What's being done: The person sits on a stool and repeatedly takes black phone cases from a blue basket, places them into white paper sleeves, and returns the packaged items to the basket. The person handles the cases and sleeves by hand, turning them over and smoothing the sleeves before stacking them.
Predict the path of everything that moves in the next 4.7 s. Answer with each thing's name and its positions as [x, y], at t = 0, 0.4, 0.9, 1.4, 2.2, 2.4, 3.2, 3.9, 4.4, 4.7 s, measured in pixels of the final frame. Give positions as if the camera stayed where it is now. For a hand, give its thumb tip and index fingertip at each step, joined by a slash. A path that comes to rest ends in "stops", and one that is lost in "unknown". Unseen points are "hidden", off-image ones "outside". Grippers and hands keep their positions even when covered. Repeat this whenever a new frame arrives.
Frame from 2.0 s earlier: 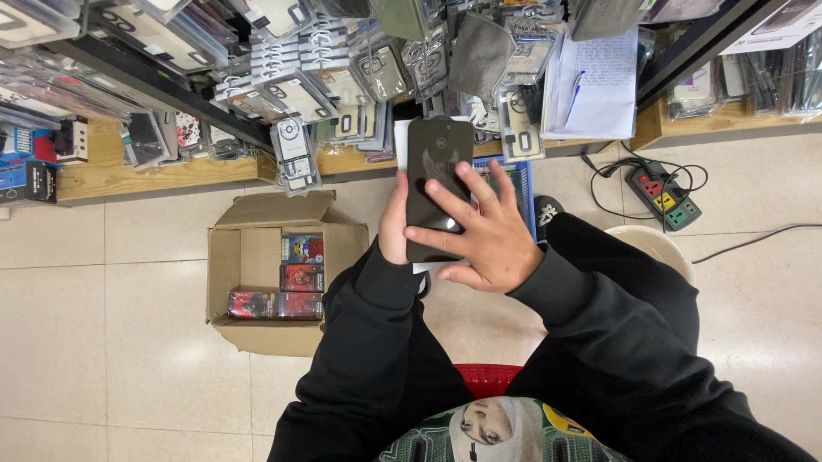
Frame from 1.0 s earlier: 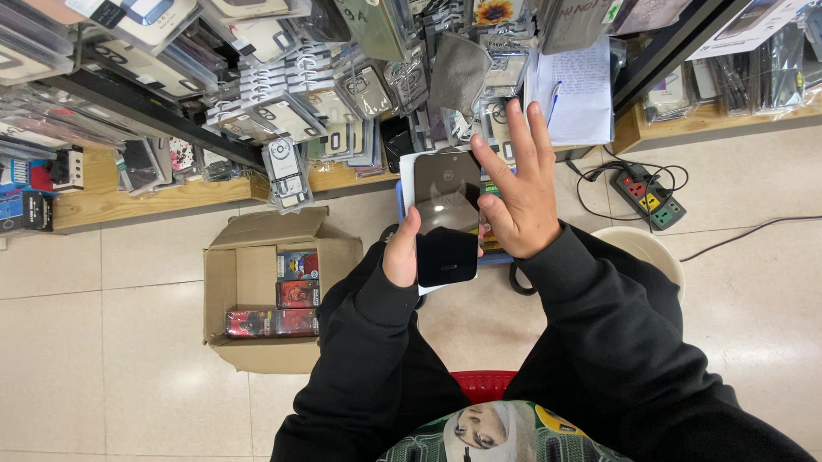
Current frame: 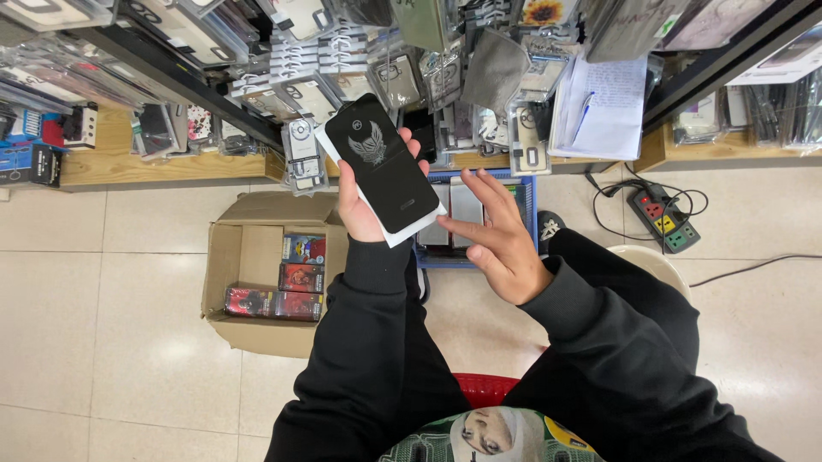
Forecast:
black screen protector with eagle logo: [381, 163] [406, 171] [396, 168] [395, 169] [425, 178] [458, 183] [511, 198] [555, 198] [541, 200] [545, 194]
white paper sleeve: [398, 228] [399, 213] [417, 228] [419, 226] [392, 163] [431, 174] [489, 195] [453, 184] [463, 196] [459, 200]
left hand: [344, 167]/[386, 138] [369, 173]/[427, 147] [349, 171]/[408, 141] [353, 171]/[398, 146] [420, 172]/[413, 149] [451, 193]/[436, 150] [525, 256]/[500, 160] [478, 207]/[470, 173] [472, 199]/[485, 157] [458, 200]/[484, 172]
right hand: [472, 256]/[440, 227] [443, 295]/[421, 243] [462, 257]/[444, 208] [459, 253]/[455, 197] [457, 284]/[435, 246] [480, 261]/[451, 224] [535, 192]/[536, 129] [621, 161]/[550, 126] [609, 159]/[534, 127] [614, 148]/[538, 119]

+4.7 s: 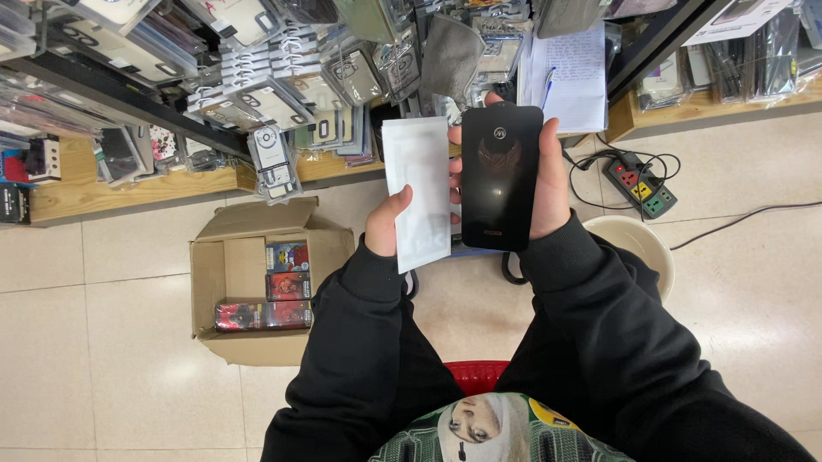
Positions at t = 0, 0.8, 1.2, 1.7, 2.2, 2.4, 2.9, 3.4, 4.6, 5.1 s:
black screen protector with eagle logo: [500, 177] [495, 171] [458, 169] [412, 184] [411, 184] [424, 188] [471, 171] [510, 178] [547, 134] [518, 142]
white paper sleeve: [419, 193] [421, 184] [440, 180] [379, 206] [367, 197] [381, 204] [453, 183] [453, 181] [452, 216] [443, 195]
left hand: [416, 193]/[443, 161] [445, 212]/[430, 161] [476, 209]/[437, 143] [374, 202]/[447, 177] [370, 194]/[451, 181] [385, 196]/[454, 177] [457, 204]/[476, 173] [446, 188]/[450, 197] [450, 184]/[453, 181] [454, 190]/[456, 185]
right hand: [559, 123]/[485, 102] [541, 126]/[497, 94] [474, 168]/[480, 114] [490, 155]/[481, 153] [491, 173]/[488, 182] [466, 185]/[490, 117] [457, 185]/[504, 116] [530, 175]/[559, 78] [592, 110]/[602, 74] [564, 110]/[580, 82]

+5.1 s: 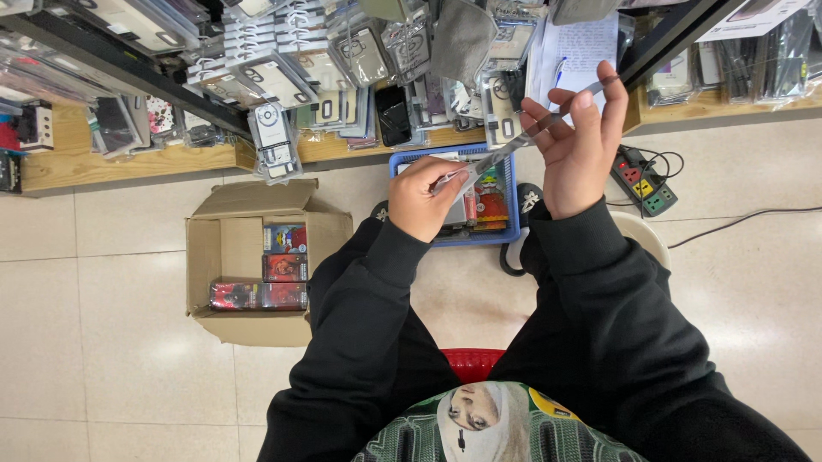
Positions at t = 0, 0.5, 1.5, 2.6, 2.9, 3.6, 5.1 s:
black screen protector with eagle logo: [533, 132] [502, 146] hidden hidden hidden hidden hidden
white paper sleeve: [452, 182] [451, 185] [449, 205] [459, 202] [458, 205] [408, 171] [482, 209]
left hand: [463, 178]/[465, 173] [467, 181]/[469, 178] [445, 176]/[444, 172] [473, 197]/[464, 190] [472, 192]/[462, 184] [343, 134]/[368, 117] [482, 210]/[464, 215]
right hand: [583, 101]/[600, 74] [550, 110]/[588, 77] [457, 187]/[455, 153] [473, 175]/[478, 159] [470, 179]/[471, 168] [415, 240]/[421, 252] [522, 136]/[555, 177]

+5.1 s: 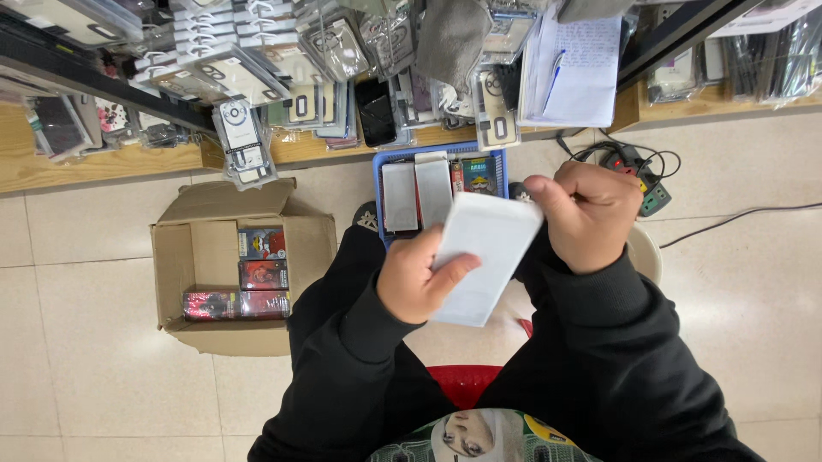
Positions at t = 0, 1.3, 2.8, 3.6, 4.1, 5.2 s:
white paper sleeve: [480, 258] [416, 143] [429, 196] stops
left hand: [481, 262]/[459, 262] [298, 170]/[285, 166] [537, 324]/[531, 308] [540, 326]/[535, 312] [523, 325]/[520, 324] [346, 171]/[318, 150]
right hand: [528, 177]/[564, 221] [441, 192]/[443, 221] [429, 256]/[420, 232] [429, 245]/[432, 233] [415, 246]/[421, 240] [393, 213]/[385, 195]

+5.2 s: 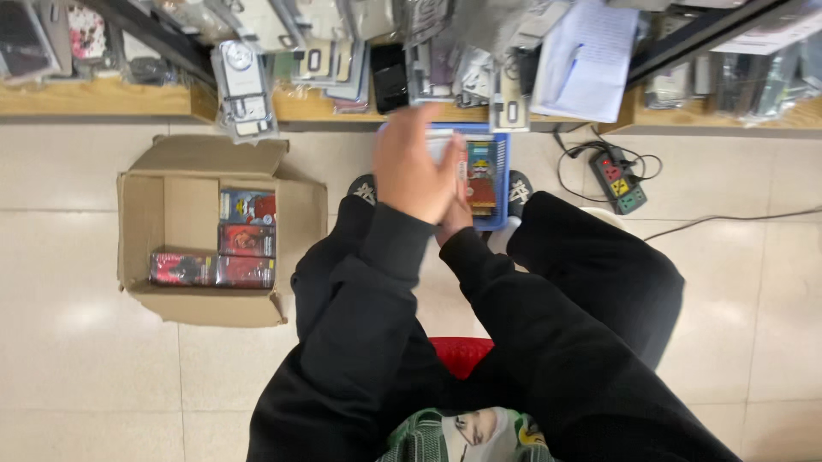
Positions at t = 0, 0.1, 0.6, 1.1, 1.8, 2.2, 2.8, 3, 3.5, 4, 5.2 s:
black screen protector with eagle logo: hidden hidden hidden [601, 140] [589, 97] [697, 206] [747, 224] outside [629, 283] [573, 260] [570, 260]
white paper sleeve: [441, 144] [436, 132] [542, 218] [574, 234] [569, 230] [633, 322] [664, 369] [653, 362] [602, 384] [570, 265] [565, 260]
left hand: [459, 140]/[440, 110] [400, 104]/[364, 76] [512, 170]/[611, 177] [546, 214]/[636, 217] [521, 197]/[625, 198] [642, 265]/[707, 287] [666, 313]/[729, 379] [649, 322]/[704, 354] [584, 243]/[669, 275] [529, 218]/[613, 222] [522, 185]/[615, 218]
right hand: [457, 196]/[452, 176] [457, 176]/[462, 175] [525, 284]/[520, 289] [562, 290]/[550, 287] [594, 257]/[587, 263] [792, 217]/[671, 144] outside/[783, 134] outside [728, 188]/[628, 186] [694, 268]/[681, 174] [578, 321]/[554, 254]

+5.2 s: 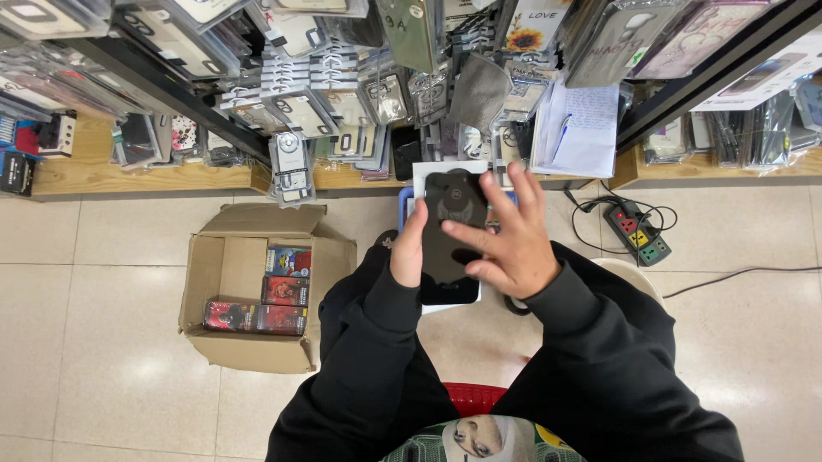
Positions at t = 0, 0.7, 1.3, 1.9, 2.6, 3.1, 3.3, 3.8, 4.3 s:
black screen protector with eagle logo: [453, 236] [422, 213] [476, 256] [424, 208] [484, 256] [480, 248] [480, 250] [476, 246] [470, 232]
white paper sleeve: [450, 236] [412, 206] [461, 217] [402, 176] [466, 206] [462, 203] [467, 195] [452, 207] [438, 207]
left hand: [412, 187]/[474, 201] [375, 177]/[449, 175] [453, 229]/[473, 207] [383, 182]/[453, 175] [452, 213]/[472, 192] [473, 237]/[485, 203] [465, 218]/[474, 191] [469, 223]/[480, 192] [435, 222]/[478, 194]
right hand: [469, 283]/[444, 234] [433, 342]/[402, 293] [502, 257]/[483, 198] [431, 331]/[399, 291] [498, 268]/[473, 214] [501, 251]/[494, 186] [472, 269]/[460, 206] [495, 242]/[486, 184] [508, 229]/[502, 167]

